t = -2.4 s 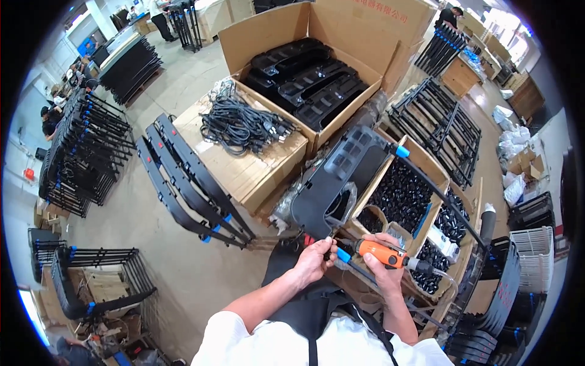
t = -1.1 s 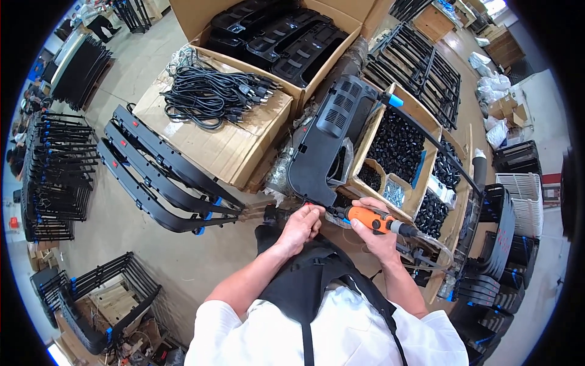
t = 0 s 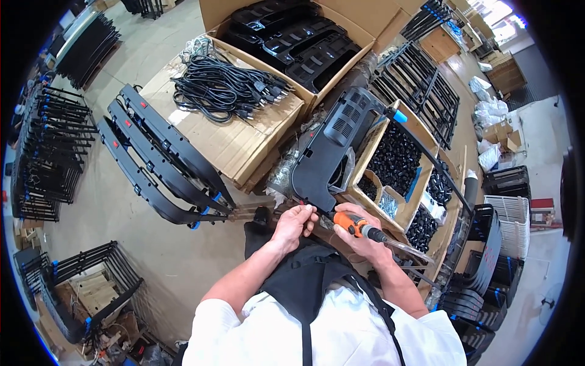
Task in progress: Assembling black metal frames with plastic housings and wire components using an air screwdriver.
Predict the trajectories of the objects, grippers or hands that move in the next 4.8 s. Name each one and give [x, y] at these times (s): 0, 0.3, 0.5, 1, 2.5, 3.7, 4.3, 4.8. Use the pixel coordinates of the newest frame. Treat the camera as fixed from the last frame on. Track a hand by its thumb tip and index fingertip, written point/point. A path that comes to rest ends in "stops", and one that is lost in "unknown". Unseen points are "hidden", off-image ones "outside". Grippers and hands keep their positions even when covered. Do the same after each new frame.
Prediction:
orange air screwdriver: [352, 224] [363, 226] [359, 225] [351, 220] [353, 201] [326, 169] [351, 175] [410, 168]
handful of small black screws: [306, 224] [308, 226] [309, 224] [312, 224] [305, 205] [303, 206] [297, 193] [352, 172]
left hand: [309, 206]/[314, 211] [309, 206]/[315, 213] [308, 204]/[316, 209] [310, 207]/[319, 211] [303, 186]/[312, 190] [307, 187]/[314, 194] [300, 174]/[309, 179] [352, 155]/[360, 158]
right hand: [338, 229]/[342, 211] [344, 232]/[352, 207] [340, 231]/[348, 207] [335, 223]/[341, 202] [334, 207]/[340, 182] [310, 173]/[312, 157] [330, 180]/[341, 155] [395, 170]/[404, 151]

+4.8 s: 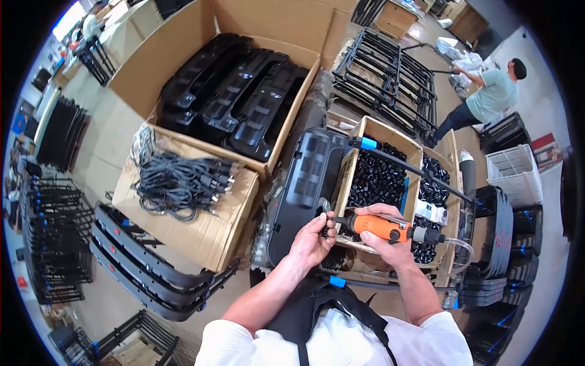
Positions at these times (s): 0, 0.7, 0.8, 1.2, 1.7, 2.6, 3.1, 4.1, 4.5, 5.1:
orange air screwdriver: [380, 229] [397, 137] [390, 128] [373, 122] [371, 122] [378, 124] [361, 112] [348, 112] [356, 118] [347, 124]
handful of small black screws: [325, 231] [355, 197] [356, 200] [352, 203] [349, 190] [342, 154] [349, 167] [340, 174] [328, 162] [318, 161]
left hand: [322, 214]/[332, 214] [349, 180]/[357, 187] [351, 184]/[359, 191] [355, 188]/[361, 191] [352, 175]/[356, 176] [332, 138]/[340, 140] [344, 152]/[353, 150] [336, 158]/[344, 155] [317, 146]/[325, 146] [307, 146]/[314, 145]
right hand: [363, 236]/[371, 210] [382, 142]/[387, 125] [377, 133]/[381, 117] [361, 130]/[363, 118] [358, 131]/[360, 122] [363, 130]/[364, 113] [347, 120]/[350, 104] [337, 122]/[337, 112] [343, 126]/[343, 107] [333, 135]/[331, 115]

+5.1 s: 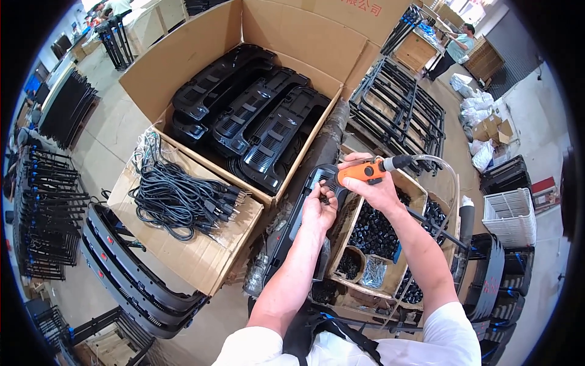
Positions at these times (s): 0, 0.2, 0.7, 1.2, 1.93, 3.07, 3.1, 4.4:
orange air screwdriver: [363, 172] [363, 172] [348, 165] [335, 162] [356, 177] [428, 293] [428, 293] [396, 244]
handful of small black screws: [324, 199] [325, 198] [331, 205] [348, 246] hidden hidden hidden hidden
left hand: [315, 182]/[323, 182] [315, 182]/[323, 181] [320, 192]/[331, 191] [347, 233]/[355, 232] [323, 265]/[330, 269] [355, 259]/[348, 257] [354, 253]/[348, 250] [347, 234]/[344, 227]
right hand: [347, 182]/[348, 159] [346, 182]/[347, 159] [333, 174]/[337, 152] [321, 173]/[324, 160] [335, 185]/[343, 163] [422, 292]/[427, 281] [421, 292]/[427, 280] [369, 259]/[368, 258]

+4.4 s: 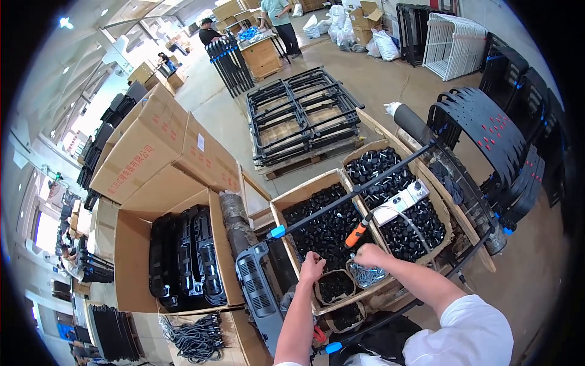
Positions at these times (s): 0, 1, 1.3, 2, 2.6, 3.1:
small black plastic knob: [319, 260] [335, 297] [335, 297] [338, 301] [335, 306] [330, 309]
small silver bolt: hidden hidden [349, 272] [341, 297] [336, 303] hidden
left hand: [324, 262]/[317, 259] [328, 292]/[335, 290] [329, 294]/[336, 289] [335, 297]/[341, 295] [332, 301]/[340, 304] [324, 305]/[333, 306]
right hand: [357, 261]/[359, 258] [364, 267]/[364, 266] [353, 278]/[353, 275] [346, 297]/[348, 294] [340, 303]/[337, 299] [335, 306]/[325, 303]

